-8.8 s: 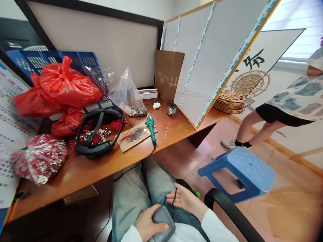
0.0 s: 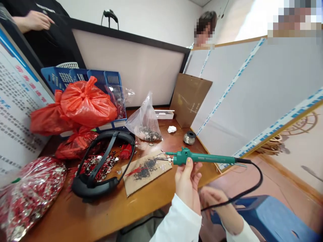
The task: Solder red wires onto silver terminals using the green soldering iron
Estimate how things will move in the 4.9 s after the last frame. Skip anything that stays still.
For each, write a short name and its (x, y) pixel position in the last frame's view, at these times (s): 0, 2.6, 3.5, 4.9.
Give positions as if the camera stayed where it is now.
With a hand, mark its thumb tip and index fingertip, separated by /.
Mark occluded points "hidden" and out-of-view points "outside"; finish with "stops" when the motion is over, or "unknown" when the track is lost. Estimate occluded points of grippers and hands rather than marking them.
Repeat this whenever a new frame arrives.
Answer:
green soldering iron: (192, 158) (185, 159) (185, 162) (180, 162)
right hand: (197, 185)/(195, 190) (181, 155)/(181, 152) (181, 158)/(182, 155) (176, 159)/(177, 155)

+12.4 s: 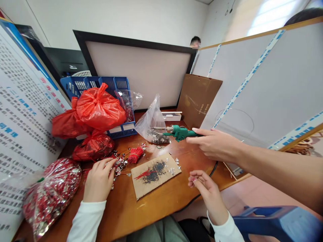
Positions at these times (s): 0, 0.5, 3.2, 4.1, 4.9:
bundle of red wires: (135, 155) (135, 155) (137, 137) (135, 138) (135, 138)
left hand: (115, 166)/(117, 160) (120, 162)/(118, 161) (143, 146)/(142, 143) (138, 166)/(140, 169) (134, 150)/(135, 150)

